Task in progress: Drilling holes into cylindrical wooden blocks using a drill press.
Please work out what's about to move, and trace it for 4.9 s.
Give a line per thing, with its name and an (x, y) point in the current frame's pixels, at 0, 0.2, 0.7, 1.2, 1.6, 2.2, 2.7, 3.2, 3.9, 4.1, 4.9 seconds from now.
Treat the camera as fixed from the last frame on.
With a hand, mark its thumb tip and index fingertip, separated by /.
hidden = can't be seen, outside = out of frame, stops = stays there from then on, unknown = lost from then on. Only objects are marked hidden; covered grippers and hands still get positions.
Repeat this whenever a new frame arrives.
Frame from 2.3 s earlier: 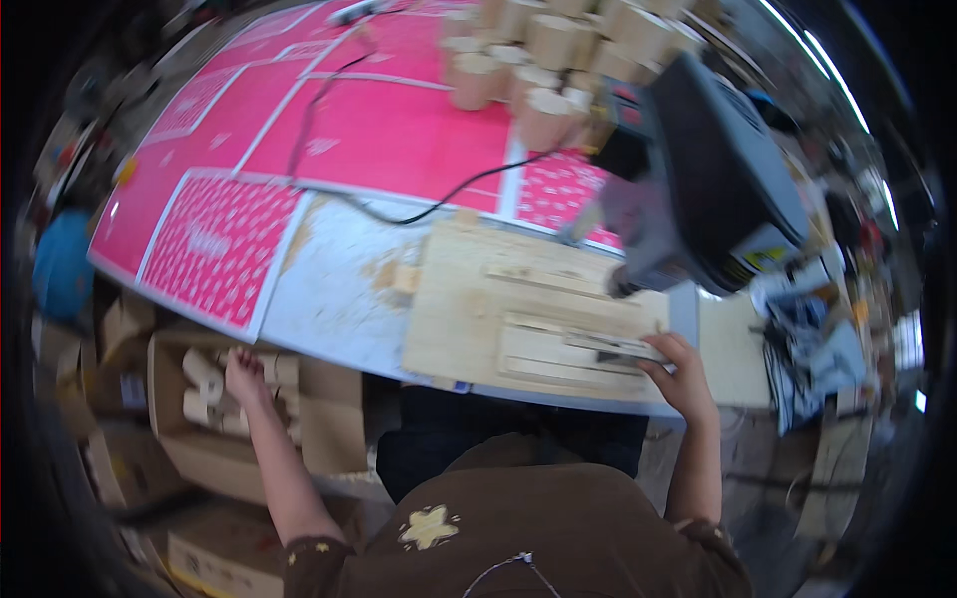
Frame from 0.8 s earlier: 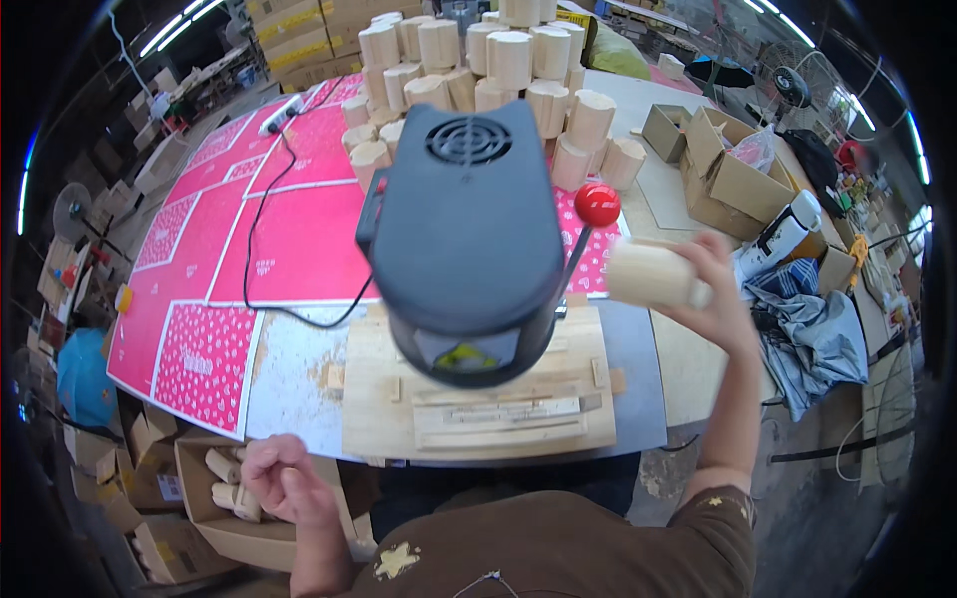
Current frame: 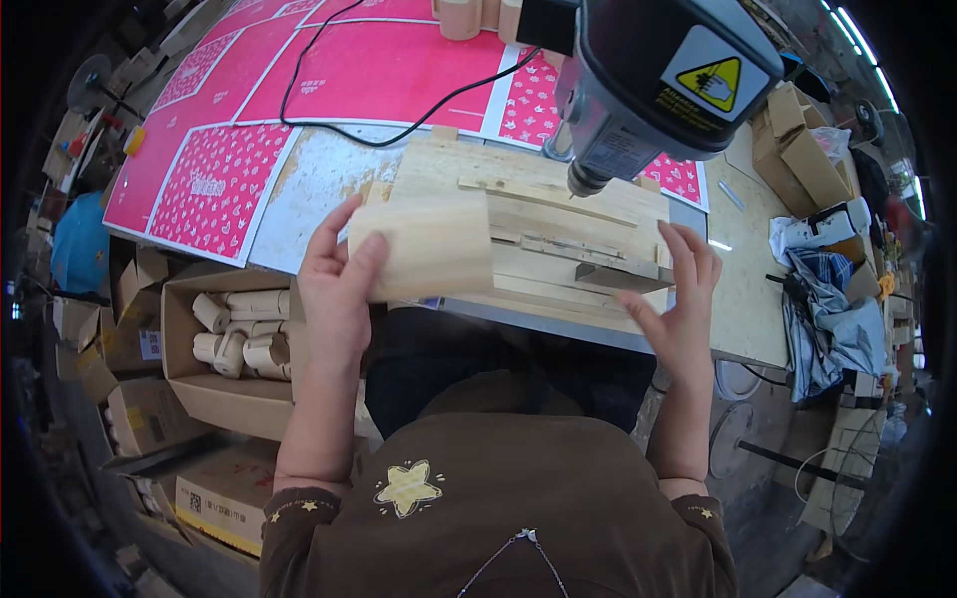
grooved wooden cylinder block: (422, 250) (454, 250) (510, 267) (543, 218) (536, 214) (538, 215) (567, 224) (567, 217) (592, 219) (581, 226) (484, 249)
wooden jig with metal guide: (598, 265) (588, 264) (582, 273) (598, 225) (595, 226) (596, 226) (619, 234) (616, 222) (637, 235) (618, 225) (594, 259)
drill press lever with red knob: hidden hidden hidden hidden hidden (706, 268) (707, 253) (707, 238) hidden hidden hidden
left hand: (388, 235)/(368, 196) (405, 209)/(396, 198) (487, 222)/(476, 239) (511, 273)/(495, 211) (495, 258)/(491, 208) (499, 257)/(497, 206) (523, 263)/(519, 221) (524, 262)/(520, 219) (569, 261)/(560, 218) (545, 256)/(531, 227) (467, 227)/(447, 254)
right hand: (617, 293)/(657, 229) (627, 282)/(635, 255) (617, 287)/(624, 260) (621, 241)/(632, 214) (742, 156)/(758, 127) (672, 256)/(670, 242) (787, 100)/(788, 86) (685, 246)/(671, 227) (766, 129)/(777, 107) (656, 255)/(661, 219) (637, 274)/(644, 252)

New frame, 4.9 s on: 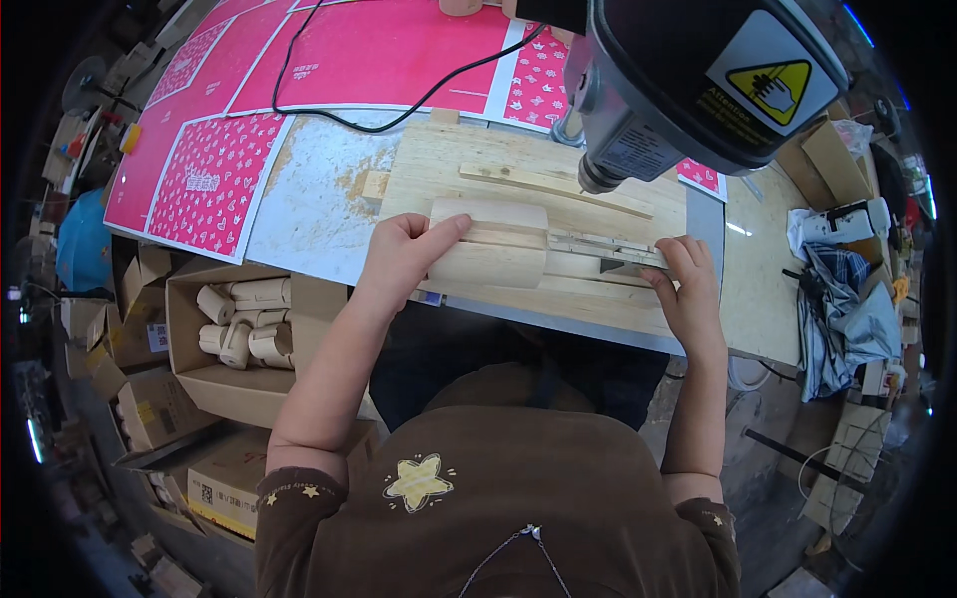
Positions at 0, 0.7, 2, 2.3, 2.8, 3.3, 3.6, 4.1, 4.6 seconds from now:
grooved wooden cylinder block: (487, 244) (544, 206) (545, 207) (583, 213) (581, 214) (585, 214) (581, 213) (352, 244) (251, 331)
wooden jig with metal guide: (606, 256) (599, 212) (609, 219) (642, 228) (638, 227) (643, 227) (629, 219) (615, 251) (618, 274)
drill press lever with red knob: hidden hidden (729, 255) (715, 245) (694, 230) hidden hidden hidden hidden
left hand: (468, 222)/(448, 249) (510, 256)/(503, 192) (500, 249)/(499, 197) (535, 252)/(535, 206) (533, 252)/(533, 211) (545, 254)/(540, 210) (532, 246)/(526, 217) (314, 255)/(323, 239) (231, 352)/(238, 337)
right hand: (650, 270)/(659, 248) (624, 231)/(634, 203) (730, 253)/(720, 231) (830, 93)/(813, 91) (668, 247)/(666, 228) (807, 59)/(791, 47) (652, 238)/(658, 208) (645, 267)/(650, 241) (650, 286)/(656, 260)

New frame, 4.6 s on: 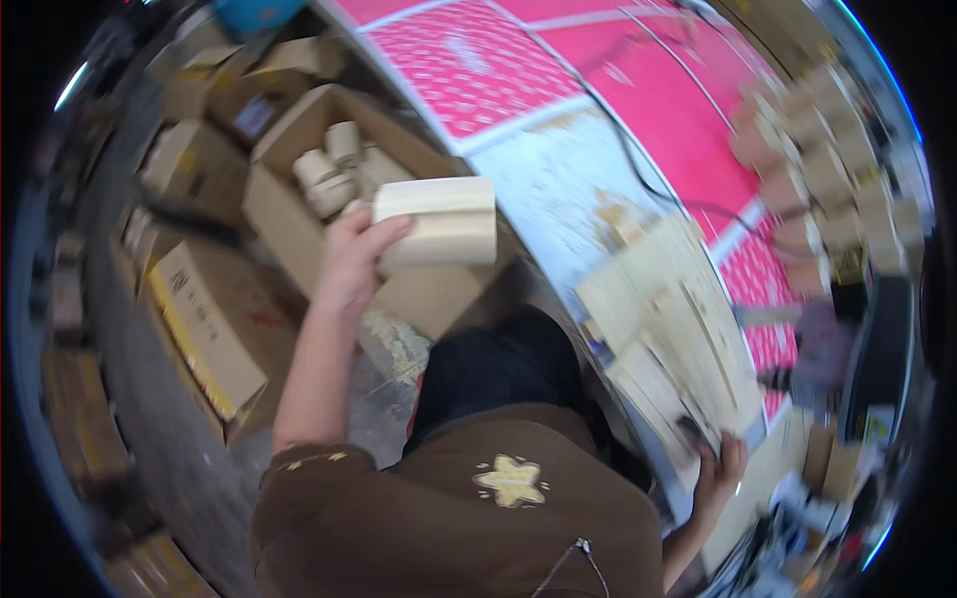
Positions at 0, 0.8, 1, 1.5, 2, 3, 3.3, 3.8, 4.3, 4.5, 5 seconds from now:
grooved wooden cylinder block: (437, 223) (657, 354) (650, 358) (702, 356) (692, 342) (704, 365) (703, 368) (704, 370) (704, 367) (670, 336) (403, 191)
wooden jig with metal guide: (695, 423) (700, 426) (697, 424) (727, 385) (722, 383) (732, 403) (733, 406) (735, 408) (732, 405) (711, 413) (711, 418)
left hand: (403, 221)/(410, 212) (674, 330)/(644, 321) (670, 333)/(640, 323) (671, 377)/(699, 325) (655, 346)/(679, 314) (665, 365)/(696, 333) (667, 369)/(694, 337) (667, 371)/(694, 337) (671, 369)/(690, 341) (637, 341)/(649, 314) (379, 191)/(378, 173)
right hand: (708, 446)/(724, 434) (705, 452)/(721, 441) (701, 449)/(718, 438) (725, 400)/(742, 389) (879, 405)/(888, 385) (884, 403)/(889, 388) (820, 469)/(821, 455) (818, 480)/(818, 461) (734, 429)/(752, 407) (716, 440)/(730, 428) (718, 446)/(728, 435)

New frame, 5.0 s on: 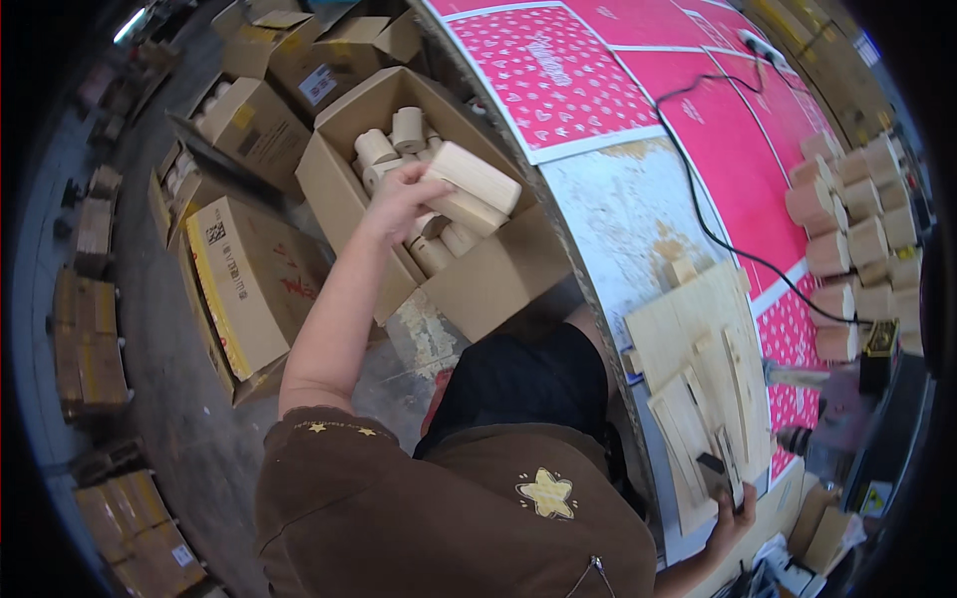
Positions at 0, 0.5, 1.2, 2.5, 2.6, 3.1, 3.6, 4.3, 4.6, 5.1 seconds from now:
grooved wooden cylinder block: (471, 188) (443, 173) (432, 166) (432, 166) (432, 166) (432, 166) (432, 166) (403, 129) stops
pale wooden cylinder block: (408, 129) (408, 129) (408, 129) (408, 129) (408, 129) (391, 126) (382, 134) stops
pale wooden cylinder block: (380, 176) (380, 176) (386, 174) (392, 166) (389, 167) (391, 160) (391, 160) (391, 160) (391, 160) (388, 168)
left hand: (449, 184)/(450, 165) (432, 163)/(422, 158) (397, 159)/(361, 160) (393, 169)/(378, 171) (387, 175)/(375, 169) (415, 144)/(421, 139) (409, 155)/(408, 134) (400, 140)/(406, 114) (394, 173)/(379, 136) (391, 171)/(359, 177)
right hand: (722, 495)/(733, 487) (728, 497)/(742, 491) (729, 503)/(739, 502) (728, 525)/(736, 524) (729, 522)/(737, 521) (731, 502)/(741, 502) (721, 536)/(733, 537) (728, 538)/(744, 527) (724, 527)/(737, 521) (739, 515)/(751, 512)

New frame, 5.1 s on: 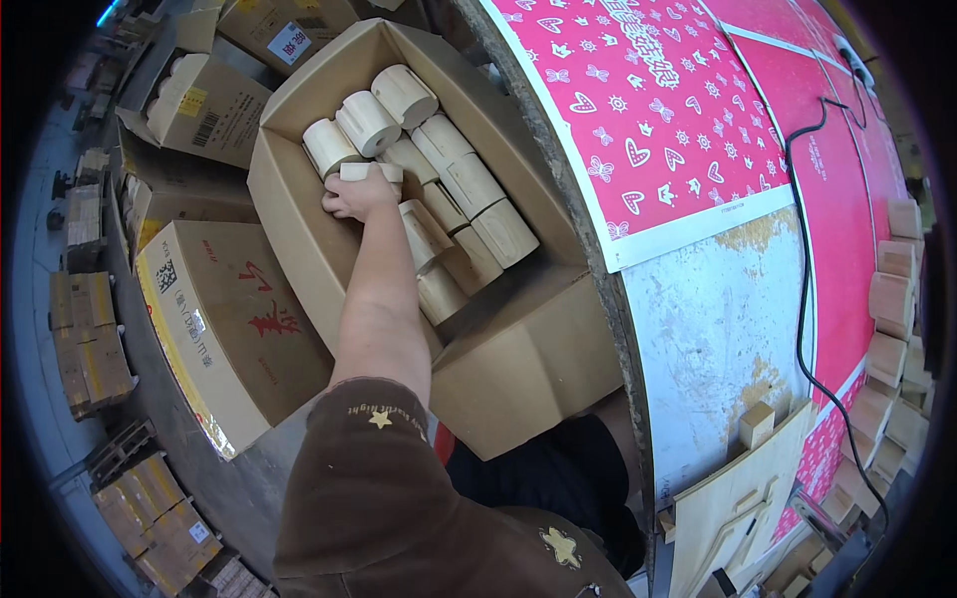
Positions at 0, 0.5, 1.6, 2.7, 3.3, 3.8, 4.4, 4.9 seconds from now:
wooden jig with metal guide: hidden hidden hidden (731, 580) outside stops
grooved wooden cylinder block: hidden hidden hidden hidden hidden (841, 499) outside hidden
pale wooden cylinder block: (372, 179) (374, 178) (451, 155) stops
pale wooden cylinder block: (423, 235) (423, 235) (421, 228) hidden hidden hidden hidden (481, 281)
left hand: (382, 168)/(338, 180) (383, 165)/(338, 177) (448, 227)/(393, 230) (402, 149)/(408, 162) (450, 170)/(431, 172) (396, 393)/(371, 334) unknown
right hand: outside/(729, 595) outside outside/(721, 595) outside/(717, 593) (767, 591)/(779, 579) (846, 485)/(850, 498) outside outside

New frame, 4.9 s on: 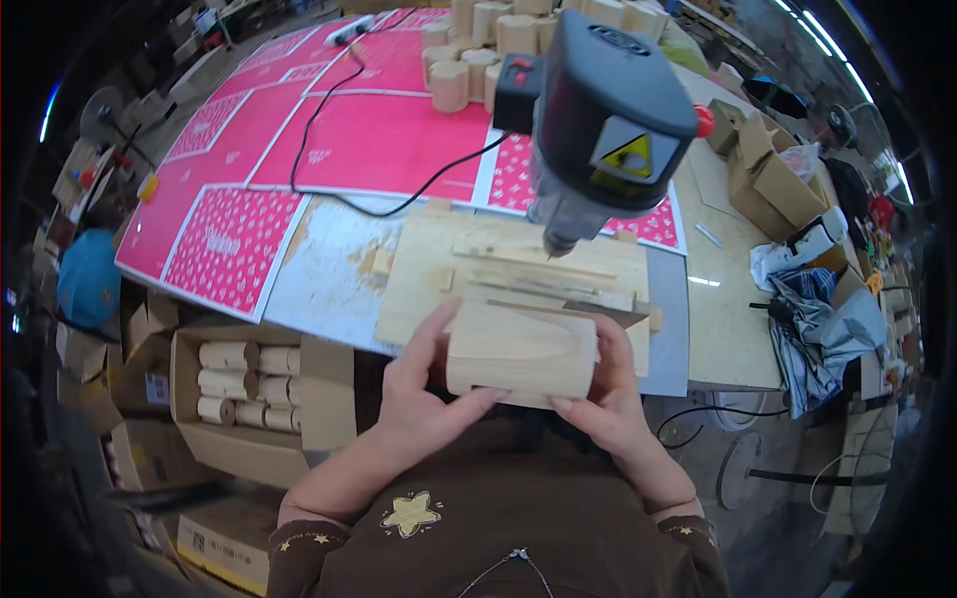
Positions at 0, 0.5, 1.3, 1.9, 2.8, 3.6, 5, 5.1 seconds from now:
wooden jig with metal guide: (601, 317) (571, 305) (583, 281) (568, 283) (572, 283) (598, 284) (568, 315) (564, 320)
drill press lever with red knob: (701, 121) hidden hidden hidden (660, 264) (628, 266) hidden hidden
grooved wooden cylinder block: (520, 351) (437, 311) (524, 271) (512, 273) (517, 272) (542, 276) (429, 316) (448, 319)
left hand: (499, 391)/(460, 306) (418, 287)/(397, 269) (505, 335)/(489, 280) (484, 316)/(477, 279) (487, 315)/(482, 282) (516, 318)/(510, 279) (401, 300)/(394, 325) (422, 306)/(415, 324)
right hand: (550, 411)/(582, 311) (608, 313)/(610, 289) (611, 296)/(619, 274) (731, 116)/(723, 95) (672, 279)/(662, 270) (609, 297)/(609, 282) (604, 327)/(608, 305) (601, 329)/(606, 306)

